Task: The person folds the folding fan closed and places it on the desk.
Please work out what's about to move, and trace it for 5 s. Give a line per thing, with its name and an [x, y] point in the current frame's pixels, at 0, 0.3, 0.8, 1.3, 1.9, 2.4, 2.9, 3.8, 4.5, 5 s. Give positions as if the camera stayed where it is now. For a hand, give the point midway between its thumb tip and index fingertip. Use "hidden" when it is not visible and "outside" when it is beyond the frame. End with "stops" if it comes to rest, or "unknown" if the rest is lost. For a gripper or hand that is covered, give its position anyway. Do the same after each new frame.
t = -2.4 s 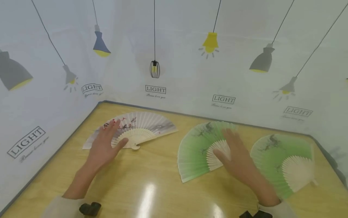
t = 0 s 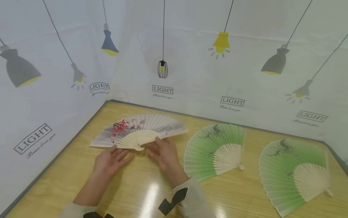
white folding fan with red blossoms: [140, 130] [140, 130] [144, 124] [153, 118] [154, 118] [155, 119] [156, 119] stops
left hand: [120, 143] [125, 140] [128, 134] [135, 130] [136, 130] [137, 129] [140, 128] [141, 127] stops
right hand: [158, 135] [159, 137] [162, 134] [171, 131] [173, 131] stops

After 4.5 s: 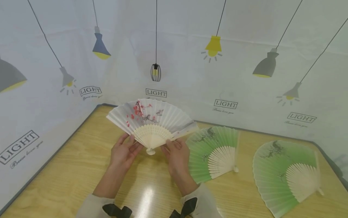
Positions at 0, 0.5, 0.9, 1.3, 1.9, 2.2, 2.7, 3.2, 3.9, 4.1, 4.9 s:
left hand: [135, 131] [136, 131] [136, 131] [138, 131] [138, 131] [138, 131] [139, 131] [140, 131] [141, 132] [142, 132] [144, 133]

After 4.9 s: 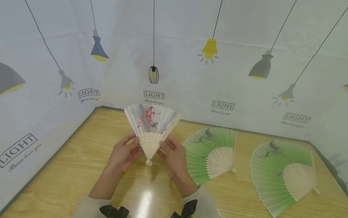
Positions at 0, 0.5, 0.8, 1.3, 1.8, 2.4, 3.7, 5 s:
right hand: [162, 136] [161, 137] [161, 137] [160, 137] [160, 138] [160, 138] [157, 138] [155, 139]

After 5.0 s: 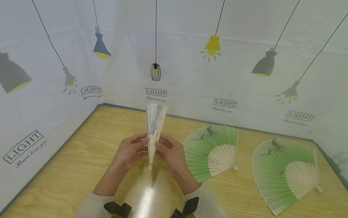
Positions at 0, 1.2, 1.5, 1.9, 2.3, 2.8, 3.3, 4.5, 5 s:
white folding fan with red blossoms: [154, 133] [154, 134] [154, 134] [153, 134] [152, 134] [151, 135] [144, 135] [128, 138] [127, 138]
left hand: [150, 135] [152, 136] [152, 136] [152, 136] [152, 136] [150, 136] [143, 135] [128, 136] [125, 137]
right hand: [157, 137] [156, 137] [156, 136] [155, 136] [155, 136] [155, 136] [149, 136] [133, 139] [132, 138]

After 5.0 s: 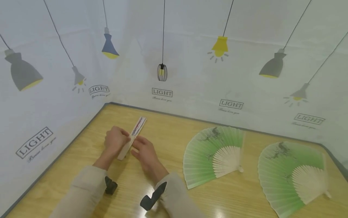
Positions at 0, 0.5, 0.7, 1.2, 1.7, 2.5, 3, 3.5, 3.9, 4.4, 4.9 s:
green folding fan: [214, 153] [214, 153] [214, 153] [214, 153] [214, 153] [213, 153] [212, 139] [210, 129] [203, 125] stops
left hand: [131, 136] [130, 134] [132, 128] [164, 134] [202, 159] [232, 185] [228, 173] [197, 142] [189, 138] stops
right hand: [138, 137] [137, 136] [144, 133] [192, 139] [243, 149] [240, 148] [239, 142] [226, 143] [219, 141] stops

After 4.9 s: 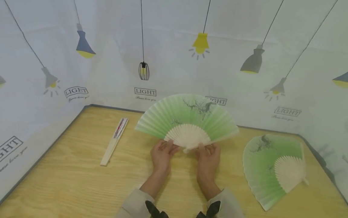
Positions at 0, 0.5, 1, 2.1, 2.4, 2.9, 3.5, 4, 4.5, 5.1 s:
green folding fan: [188, 123] [188, 125] [188, 126] [187, 127] [187, 127] [187, 128] stops
right hand: [203, 140] [203, 140] [203, 140] [201, 140] [201, 140] [200, 139] [200, 139] [198, 138] [197, 138] [196, 138]

